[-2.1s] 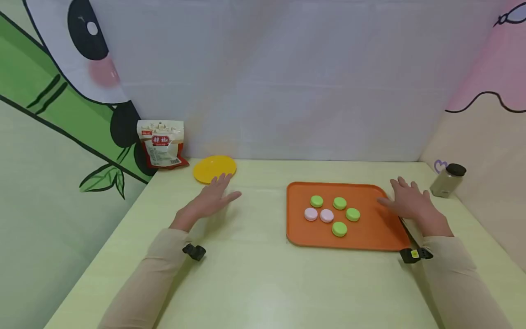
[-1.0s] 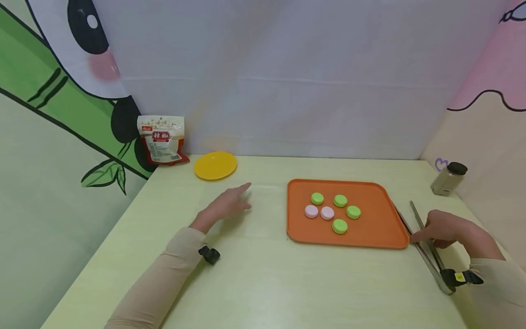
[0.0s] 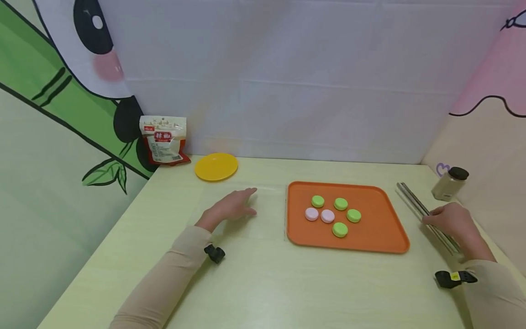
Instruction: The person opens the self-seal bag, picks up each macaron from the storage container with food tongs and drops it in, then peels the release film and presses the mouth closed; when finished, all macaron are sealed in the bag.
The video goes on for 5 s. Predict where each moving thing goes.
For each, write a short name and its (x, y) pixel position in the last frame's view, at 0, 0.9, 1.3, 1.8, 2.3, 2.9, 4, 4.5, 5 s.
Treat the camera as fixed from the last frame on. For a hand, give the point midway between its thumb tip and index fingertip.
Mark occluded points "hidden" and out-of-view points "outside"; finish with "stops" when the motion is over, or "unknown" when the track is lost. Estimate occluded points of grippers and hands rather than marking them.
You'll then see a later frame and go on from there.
metal food tongs: (429, 218) (416, 203) (413, 202) (413, 201) (411, 202) (410, 202) (405, 199) (398, 212) (399, 221)
left hand: (250, 200) (254, 201) (258, 207) (259, 205) (258, 196) stops
right hand: (417, 215) (408, 205) (403, 202) (403, 202) (401, 202) (401, 202) (401, 204) (401, 220) (405, 227)

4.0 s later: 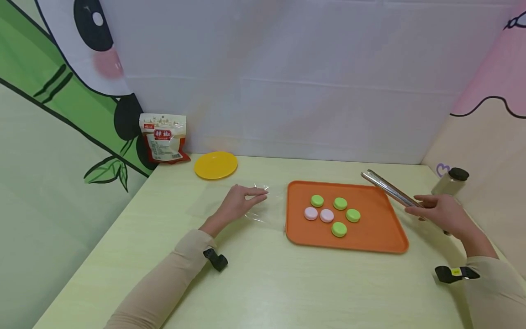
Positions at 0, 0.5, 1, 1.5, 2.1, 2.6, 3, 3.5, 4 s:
metal food tongs: (404, 199) (396, 212) (397, 221) (393, 219) (330, 205) (295, 202) (279, 199) (267, 198) (259, 197)
green macaron: (353, 216) (353, 216) (353, 216) (352, 213) (295, 201) (263, 197) (246, 192) (235, 189) (226, 189)
right hand: (401, 204) (400, 220) (404, 227) (399, 226) (338, 214) (300, 216) (282, 209) (269, 207) (259, 205)

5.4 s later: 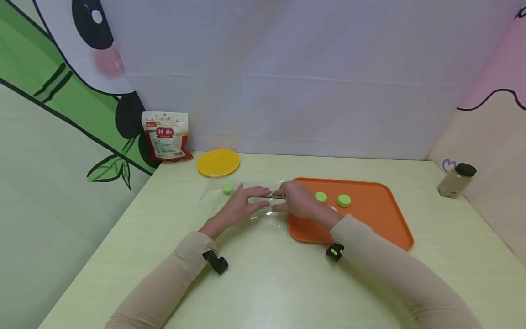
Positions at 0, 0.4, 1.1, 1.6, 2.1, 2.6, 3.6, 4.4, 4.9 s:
metal food tongs: (265, 196) (265, 196) (267, 198) (270, 199) (300, 202) (351, 197) (383, 210) (380, 204) (371, 201)
green macaron: (344, 200) (344, 200) (344, 200) (344, 200) (344, 200) (344, 200) (344, 200) (341, 195) (333, 190)
right hand: (264, 203) (267, 200) (267, 204) (270, 202) (308, 209) (356, 206) (386, 217) (384, 213) (375, 209)

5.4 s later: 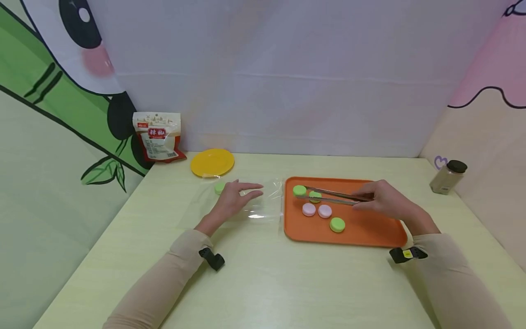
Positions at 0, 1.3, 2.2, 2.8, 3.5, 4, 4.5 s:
metal food tongs: (337, 196) (282, 190) (268, 185) (265, 185) (273, 182) (298, 181) (330, 186)
green macaron: (299, 190) (250, 188) hidden hidden hidden hidden hidden
right hand: (342, 204) (287, 198) (272, 192) (268, 191) (278, 188) (306, 185) (338, 192)

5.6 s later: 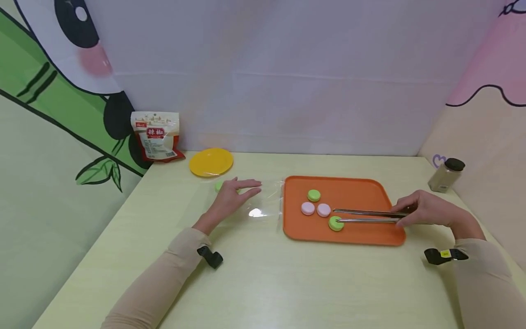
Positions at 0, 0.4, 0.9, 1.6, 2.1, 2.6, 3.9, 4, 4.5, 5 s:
metal food tongs: (374, 216) (375, 219) (372, 220) (362, 204) (341, 206) (313, 200) (261, 200) (258, 200) (251, 201) (247, 197)
green macaron: (336, 223) (336, 223) (335, 223) (320, 200) (299, 203) (274, 198) hidden hidden (213, 200) (211, 195)
right hand: (384, 219) (384, 221) (381, 222) (371, 210) (348, 211) (318, 205) (265, 206) (262, 205) (255, 206) (251, 202)

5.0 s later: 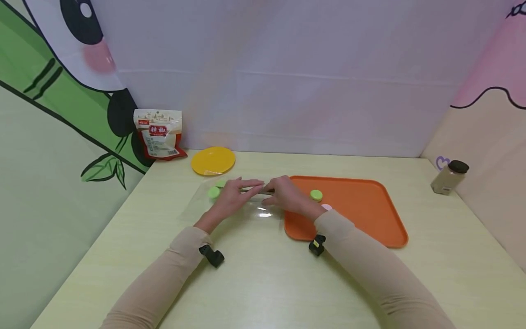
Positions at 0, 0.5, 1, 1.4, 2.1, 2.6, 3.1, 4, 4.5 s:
metal food tongs: (250, 195) (249, 197) (249, 195) (249, 195) (272, 195) (311, 196) (350, 204) (364, 213) (363, 213)
right hand: (254, 199) (250, 203) (251, 202) (251, 198) (277, 202) (320, 206) (357, 210) (371, 217) (370, 219)

